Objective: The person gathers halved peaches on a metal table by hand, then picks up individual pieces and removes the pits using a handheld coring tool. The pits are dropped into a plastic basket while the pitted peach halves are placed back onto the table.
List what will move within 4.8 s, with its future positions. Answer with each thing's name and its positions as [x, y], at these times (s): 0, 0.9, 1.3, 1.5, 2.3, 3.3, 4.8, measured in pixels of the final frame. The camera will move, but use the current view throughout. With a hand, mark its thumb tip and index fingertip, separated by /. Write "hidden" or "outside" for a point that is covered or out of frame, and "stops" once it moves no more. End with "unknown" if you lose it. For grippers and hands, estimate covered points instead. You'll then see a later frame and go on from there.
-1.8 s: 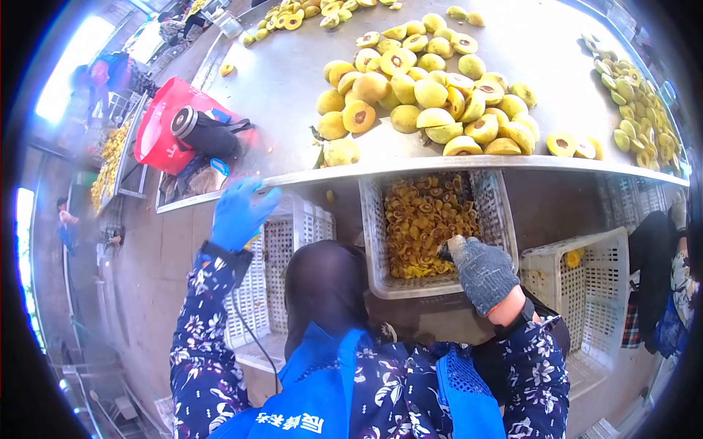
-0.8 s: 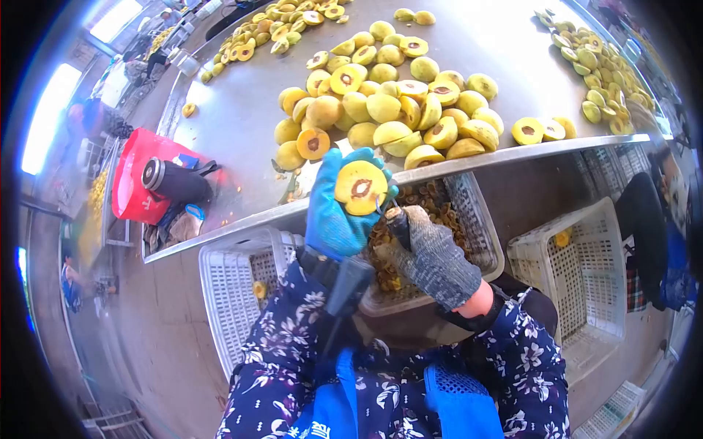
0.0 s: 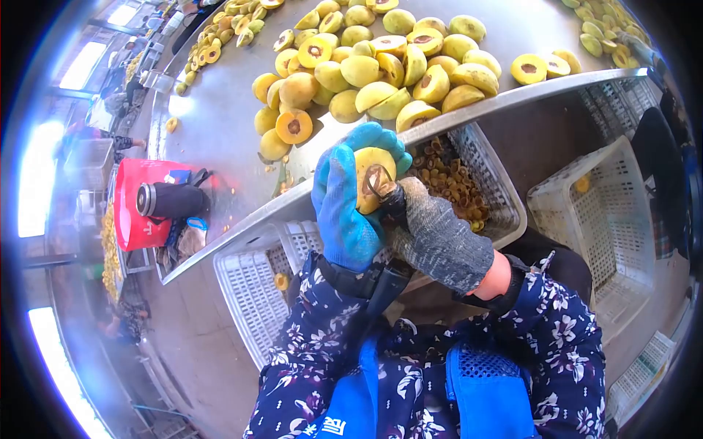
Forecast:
black-handled coring tool: [392, 202] [393, 218] [394, 219] [394, 224] [418, 267] [411, 227] [415, 162]
yellow peach half: [373, 178] [371, 179] [366, 179] [371, 181] [402, 209] [355, 182] [269, 258]
orange-fleshed peach half: [293, 126] [293, 126] [293, 126] [293, 126] [293, 126] [293, 126] [383, 167]
left hand: [332, 155]/[370, 131] [357, 163]/[376, 139] [358, 163]/[376, 141] [366, 170]/[385, 146] [423, 228]/[439, 205] [309, 170]/[332, 164] [349, 143]/[375, 131]
right hand: [381, 223]/[387, 192] [380, 247]/[385, 217] [380, 260]/[374, 228] [381, 258]/[373, 230] [403, 299]/[401, 288] [430, 225]/[419, 211] [378, 186]/[387, 161]

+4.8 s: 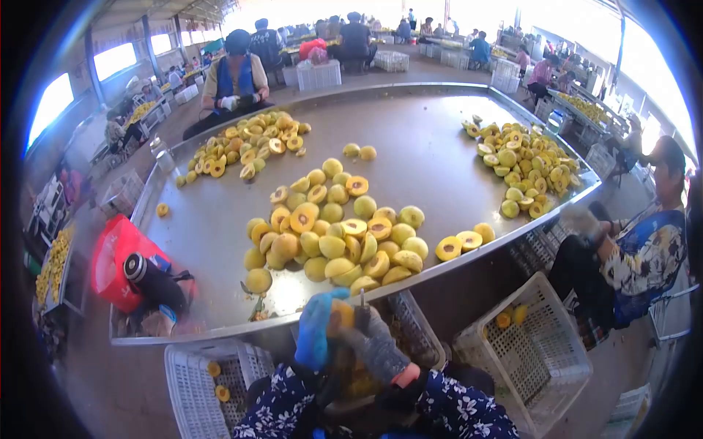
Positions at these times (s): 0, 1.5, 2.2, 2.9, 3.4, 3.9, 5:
black-handled coring tool: [361, 315] [335, 342] [341, 347] [349, 350] [348, 361] stops
orange-fleshed peach half: [342, 316] [332, 327] [340, 329] [339, 324] [337, 332] [341, 341] [238, 370]
left hand: [324, 299]/[340, 293] [317, 306]/[329, 304] [323, 308]/[340, 312] [346, 322]/[349, 310] [353, 333]/[361, 326] [358, 350]/[365, 341] [251, 291]/[237, 269]
right hand: [338, 327]/[343, 313] [326, 357]/[334, 338] [332, 363]/[335, 343] [337, 366]/[333, 351] [334, 377]/[334, 358] [338, 387]/[334, 383] [362, 365]/[359, 362]

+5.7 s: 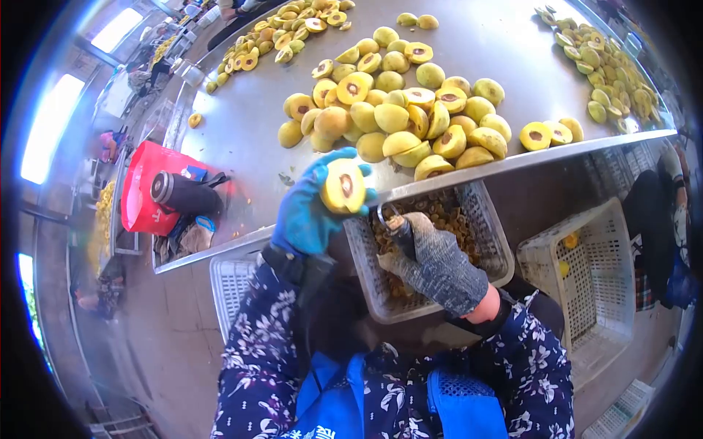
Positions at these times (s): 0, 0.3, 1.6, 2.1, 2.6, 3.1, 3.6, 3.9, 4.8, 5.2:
black-handled coring tool: [401, 233] [404, 228] [402, 259] [403, 275] [411, 296] [404, 275] [415, 273] [420, 270] [421, 223] [410, 224]
yellow peach half: [344, 187] [382, 215] [396, 234] [395, 239] [397, 252] [391, 233] [260, 262] hidden hidden hidden
yellow peach half: [401, 143] [401, 143] [401, 143] [401, 143] [401, 143] [401, 143] [401, 143] [401, 143] [376, 165] [389, 202]
left hand: [322, 165]/[351, 156] [361, 187]/[393, 178] [394, 202]/[417, 205] [415, 241]/[423, 228] [417, 268]/[435, 253] [376, 204]/[402, 198] [270, 254]/[267, 242] [313, 208]/[303, 175] [373, 168]/[382, 142] [377, 194]/[389, 168]
right hand: [385, 261]/[397, 225] [389, 254]/[402, 224] [389, 276]/[397, 250] [387, 298]/[388, 275] [406, 326]/[397, 323] [404, 284]/[399, 266] [427, 275]/[429, 274] [433, 271]/[433, 269] [407, 245]/[416, 218] [399, 241]/[411, 225]

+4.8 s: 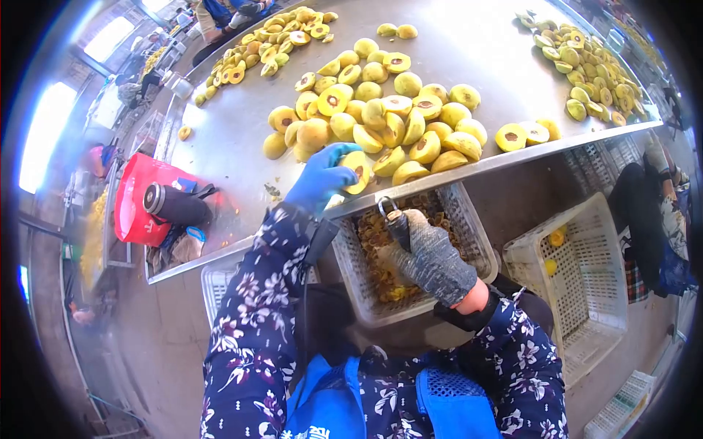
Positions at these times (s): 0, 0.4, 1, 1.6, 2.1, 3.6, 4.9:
black-handled coring tool: [397, 225] [386, 227] [379, 232] [377, 251] [384, 273] [379, 267] [383, 243]
yellow peach half: [355, 172] [365, 207] [368, 215] [372, 226] [381, 245] hidden hidden
yellow peach half: [350, 160] [350, 160] [350, 160] [350, 160] [350, 160] [351, 172] [379, 225]
left hand: [351, 175]/[360, 151] [353, 199]/[364, 175] [352, 194]/[368, 182] [355, 204]/[371, 196] [378, 229]/[398, 228] [346, 186]/[354, 154] [351, 195]/[384, 191]
right hand: [383, 246]/[391, 221] [376, 243]/[388, 228] [373, 242]/[382, 234] [364, 268]/[368, 237] [368, 298]/[373, 293] [381, 279]/[381, 263] [379, 260]/[384, 240]

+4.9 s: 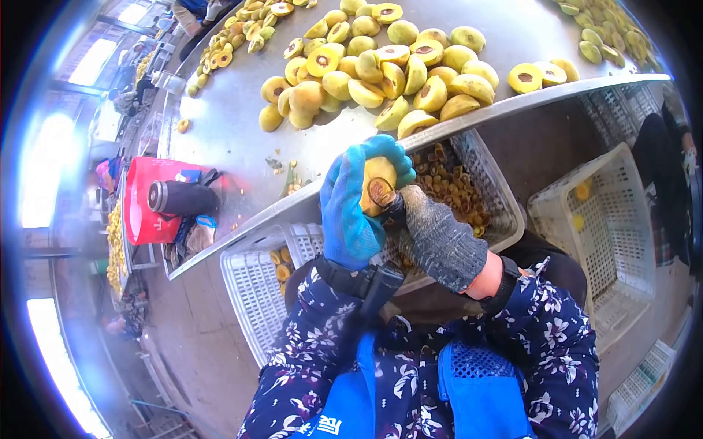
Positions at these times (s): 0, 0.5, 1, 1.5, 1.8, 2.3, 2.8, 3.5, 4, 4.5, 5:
black-handled coring tool: [393, 205] [401, 229] [402, 240] [413, 236] [400, 227] [436, 212] [560, 167] [499, 112] [461, 208] [377, 164] [404, 135]
yellow peach half: [378, 184] [392, 198] [383, 198] [361, 200] [383, 210] hidden hidden hidden hidden hidden hidden
blushed yellow peach half: [306, 98] [306, 98] [306, 98] [306, 98] [306, 98] [306, 98] [306, 98] [306, 98] [306, 98] [310, 95] [312, 118]
left hand: [344, 155]/[384, 146] [388, 160]/[417, 172] [345, 148]/[402, 157] [327, 160]/[370, 157] [356, 178]/[388, 170] [309, 279]/[305, 257] [438, 326]/[441, 329] [456, 310]/[466, 305] [431, 272]/[439, 262] [314, 104]/[290, 65] [279, 104]/[296, 94]
right hand: [390, 225]/[394, 201] [387, 253]/[384, 217] [392, 279]/[388, 259] [430, 243]/[421, 231] [420, 235]/[414, 221] [451, 220]/[444, 213] [520, 189]/[521, 164] [469, 139]/[470, 117] [437, 189]/[419, 188] [354, 202]/[353, 180] [382, 167]/[388, 143]

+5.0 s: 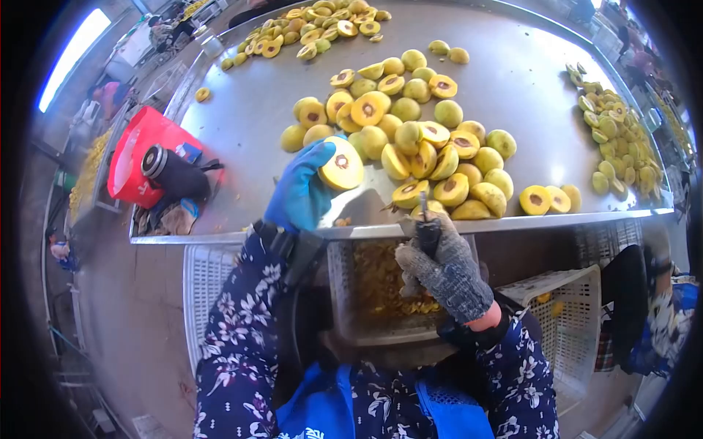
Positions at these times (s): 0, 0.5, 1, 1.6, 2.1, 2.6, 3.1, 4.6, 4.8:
black-handled coring tool: [427, 232] [382, 237] [380, 242] [380, 259] [384, 261] [389, 276] [388, 289] [380, 263] [383, 260]
blushed yellow peach half: [341, 165] [361, 217] [367, 221] [370, 232] [381, 236] [382, 242] [384, 252] [376, 233] [380, 236]
left hand: [323, 146]/[340, 140] [343, 200]/[366, 181] [358, 201]/[374, 186] [370, 212]/[383, 200] [383, 217]/[392, 208] [393, 230]/[405, 224] [396, 253]/[412, 241] [379, 225]/[388, 217] [385, 223]/[393, 218]
right hand: [399, 254]/[409, 231] [371, 255]/[383, 238] [371, 261]/[377, 236] [368, 280]/[377, 255] [374, 286]/[377, 256] [370, 302]/[376, 281] [371, 316]/[375, 307] [385, 276]/[386, 252] [397, 268]/[395, 258]

